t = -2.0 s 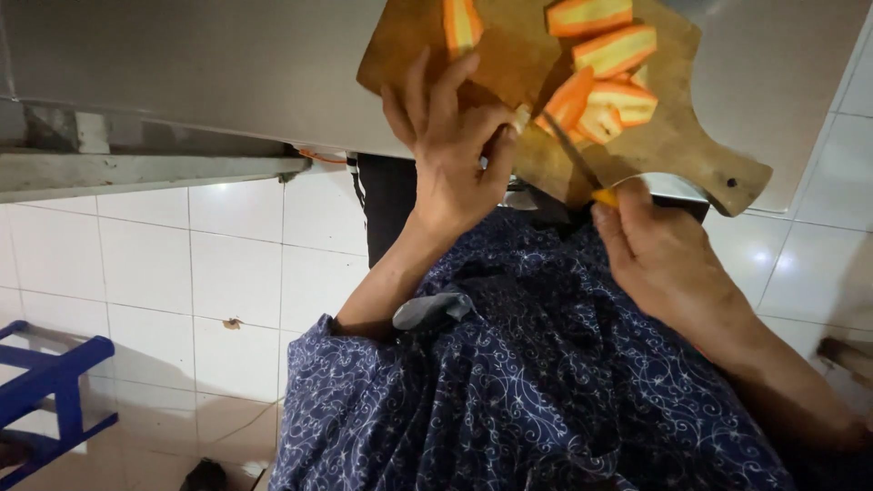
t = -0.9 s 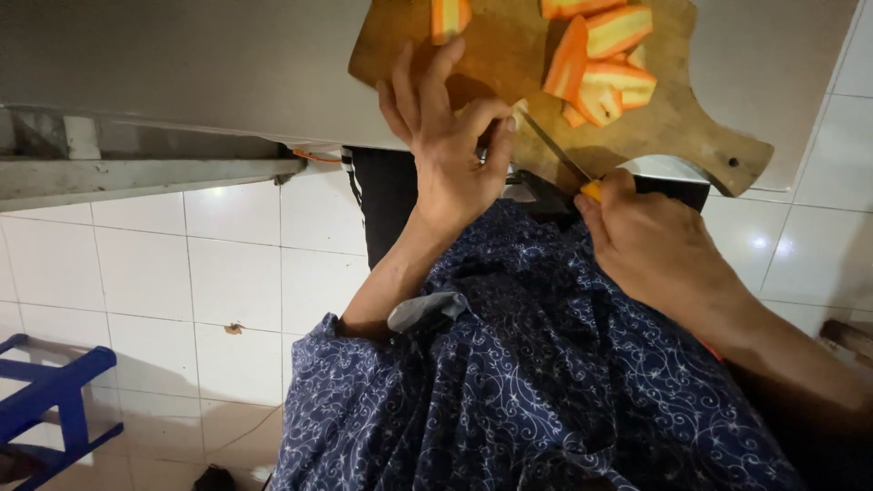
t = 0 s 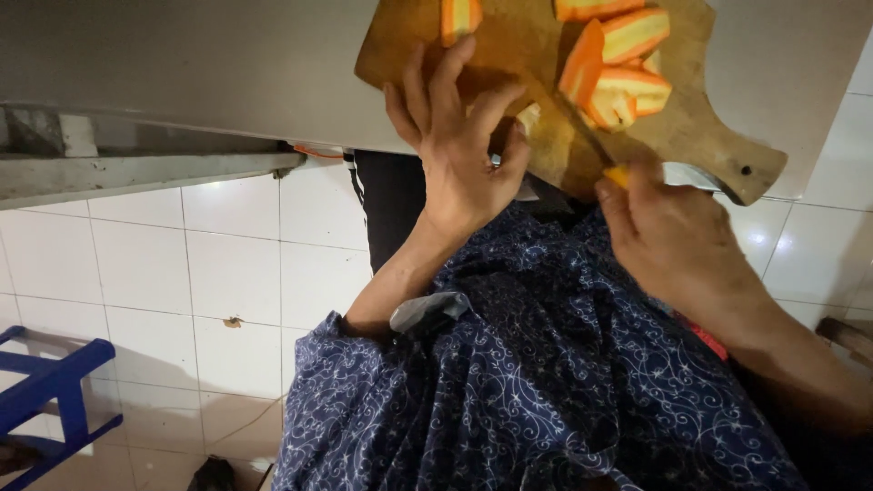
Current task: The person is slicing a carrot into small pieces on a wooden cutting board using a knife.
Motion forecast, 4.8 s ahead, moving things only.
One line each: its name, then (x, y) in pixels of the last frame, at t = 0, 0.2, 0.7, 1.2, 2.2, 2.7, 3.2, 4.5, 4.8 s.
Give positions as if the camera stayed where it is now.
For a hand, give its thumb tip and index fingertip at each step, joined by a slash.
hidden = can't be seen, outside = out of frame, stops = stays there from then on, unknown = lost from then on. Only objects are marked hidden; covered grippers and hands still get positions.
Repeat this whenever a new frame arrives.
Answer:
knife with yellow handle: (600, 151) (609, 146) (609, 161) (594, 168) (569, 184) (556, 172) (575, 177) (551, 169) (557, 166)
small pale carrot scrap: (528, 117) (530, 126) (527, 126) (524, 126) (520, 128) (521, 135) (484, 136) hidden hidden
left hand: (516, 129)/(521, 104) (522, 147)/(524, 133) (521, 143)/(516, 149) (508, 152)/(518, 148) (525, 144)/(518, 151) (521, 142)/(514, 146) (510, 145)/(487, 139) (482, 135)/(487, 137) (494, 144)/(492, 148)
right hand: (599, 191)/(626, 167) (612, 189)/(639, 179) (618, 206)/(642, 194) (606, 217)/(623, 193) (578, 226)/(604, 230) (564, 209)/(592, 199) (577, 213)/(606, 213) (558, 201)/(588, 188) (560, 202)/(594, 181)

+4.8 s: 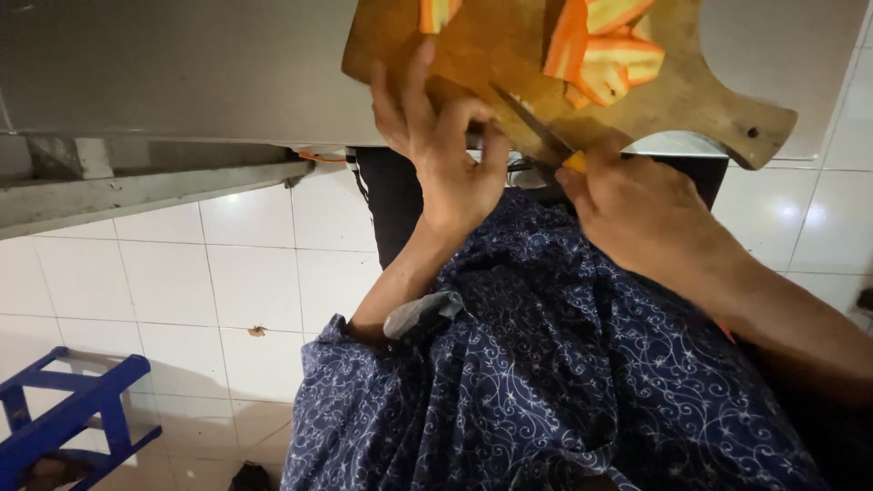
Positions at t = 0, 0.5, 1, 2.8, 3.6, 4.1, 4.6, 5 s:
knife with yellow handle: (557, 145) (601, 147) (588, 150) (684, 132) (608, 129) (579, 132) (562, 139) (561, 137)
orange carrot piece: (566, 38) (566, 38) (566, 38) (589, 30) (528, 73) (534, 78) (535, 72) (533, 70)
left hand: (489, 127)/(488, 131) (536, 111)/(515, 124) (474, 109)/(484, 95) outside (522, 105)/(536, 55) (545, 110)/(532, 97) (546, 104)/(546, 87) (543, 108)/(550, 92)
right hand: (562, 180)/(596, 157) (604, 180)/(641, 183) (599, 184)/(616, 201) (698, 188)/(727, 167) (617, 178)/(640, 168) (584, 180)/(607, 158) (568, 182)/(597, 184) (566, 165)/(594, 178)

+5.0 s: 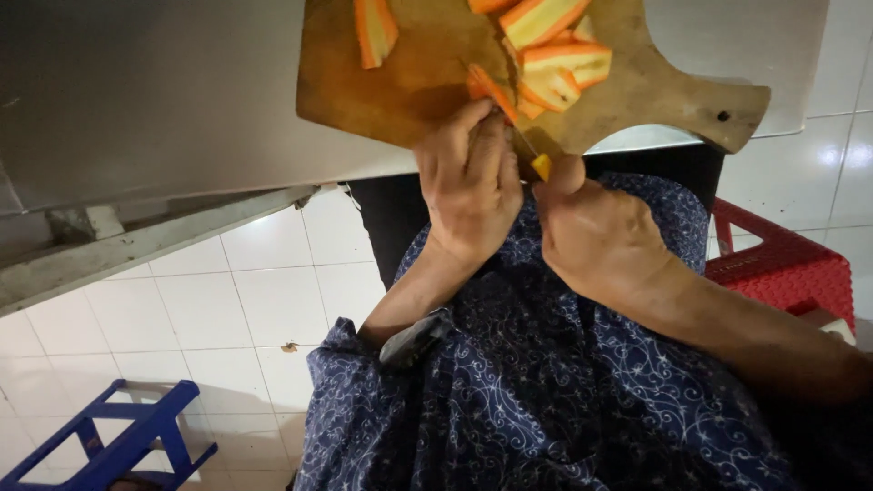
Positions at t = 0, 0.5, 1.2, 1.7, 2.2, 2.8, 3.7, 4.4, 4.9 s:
knife with yellow handle: (531, 150) (536, 123) (550, 130) (554, 117) (547, 130) (547, 125) (529, 123) (583, 117) (580, 115)
orange carrot piece: (488, 93) (495, 91) (500, 95) (508, 106) (505, 109) (500, 101) (494, 102) (522, 115) (535, 114)
left hand: (501, 130)/(506, 113) (488, 135)/(505, 111) (500, 119)/(492, 86) (517, 124)/(496, 95) (514, 125)/(491, 108) (506, 118)/(486, 109) (495, 121)/(473, 112) (488, 130)/(521, 101) (537, 136)/(547, 94)
right hand: (539, 177)/(569, 187) (549, 175)/(569, 174) (565, 184)/(580, 174) (566, 159)/(599, 133) (556, 171)/(593, 145) (559, 171)/(579, 187) (559, 167)/(577, 167) (587, 165)/(632, 171) (585, 164)/(622, 162)

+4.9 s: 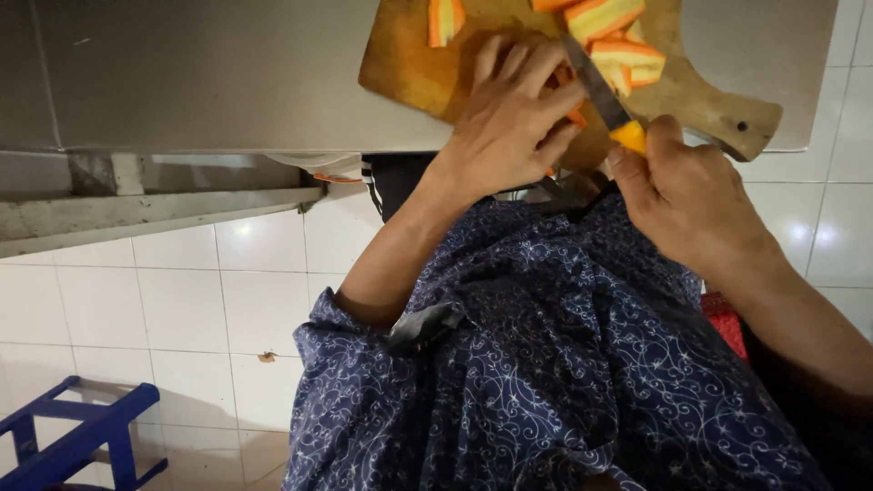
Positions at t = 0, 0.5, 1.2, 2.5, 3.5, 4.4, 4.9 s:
knife with yellow handle: (612, 110) (616, 111) (599, 127) (606, 126) (606, 120) (601, 120) (601, 131)
orange carrot piece: (570, 109) (528, 67) (527, 84) (515, 67) (517, 53) (519, 54) (520, 74)
left hand: (572, 126)/(589, 85) (550, 87)/(534, 59) (521, 75)/(517, 51) (510, 96)/(503, 86) (520, 75)/(518, 74) (494, 67)/(493, 71) (497, 84)/(500, 42)

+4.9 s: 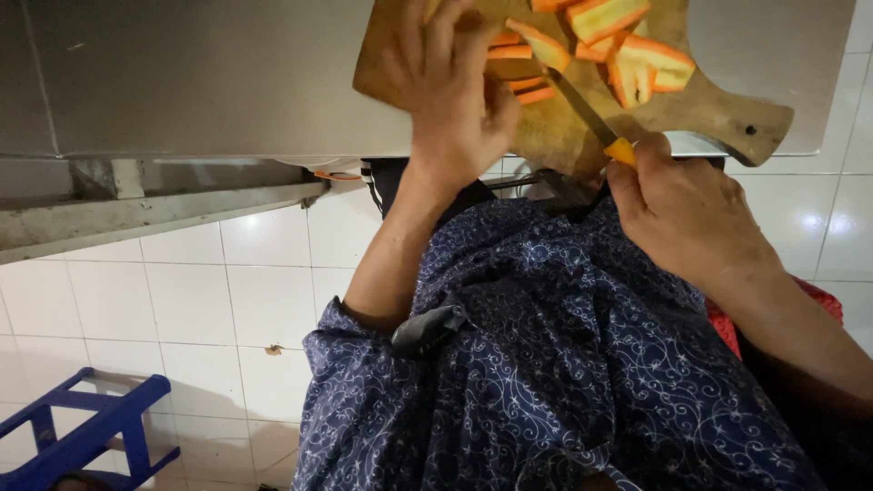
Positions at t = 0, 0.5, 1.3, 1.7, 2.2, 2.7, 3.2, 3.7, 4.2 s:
knife with yellow handle: (603, 132) (600, 118) (608, 114) (610, 129) (597, 127) (601, 123) (599, 116) (585, 123) (581, 127)
orange carrot piece: (518, 75) (516, 89) (545, 85) (527, 88) (532, 90) stops
left hand: (495, 85)/(497, 42) (537, 122)/(501, 79) (577, 98)/(528, 63) (519, 127)/(491, 87) (544, 104)/(509, 100) (538, 102)/(518, 99) (536, 100)/(524, 95) (536, 108)/(525, 103) (538, 108)/(524, 105)
right hand: (614, 169)/(640, 172) (609, 155)/(641, 153) (623, 158)/(649, 154) (616, 171)/(649, 173) (602, 172)/(633, 170) (609, 168)/(645, 158) (603, 163)/(637, 149) (592, 168)/(624, 141) (589, 169)/(621, 157)

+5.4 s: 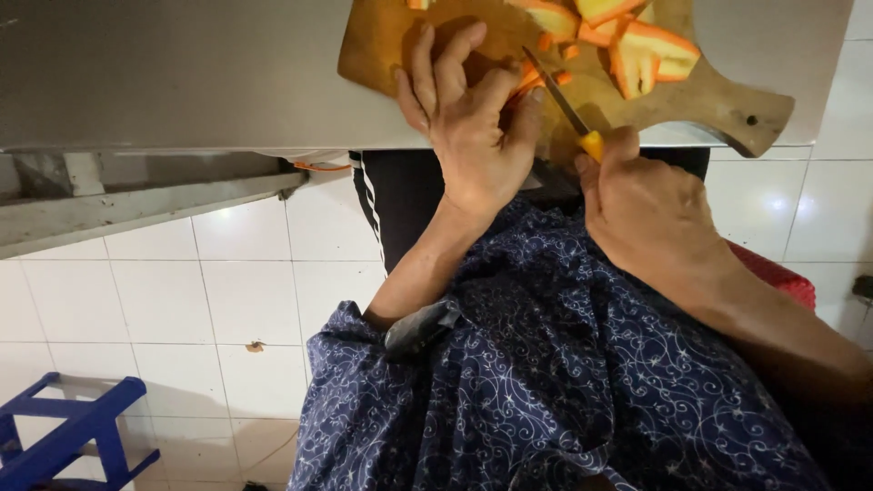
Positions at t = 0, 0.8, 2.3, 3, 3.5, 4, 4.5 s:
knife with yellow handle: (576, 121) (592, 103) (565, 125) (564, 129) (574, 119) (561, 135) (574, 120)
orange carrot piece: (528, 79) (520, 82) (519, 83) (519, 86) (509, 92) stops
left hand: (534, 98)/(524, 89) (537, 88)/(516, 74) (524, 89)/(512, 93) (522, 89)/(511, 90) (521, 101)/(502, 83) (507, 104)/(503, 99) (504, 97)/(502, 108)
right hand: (584, 165)/(617, 151) (597, 144)/(629, 143) (573, 162)/(605, 152) (570, 166)/(599, 154) (582, 156)/(612, 154) (564, 166)/(605, 160) (576, 159)/(618, 150)

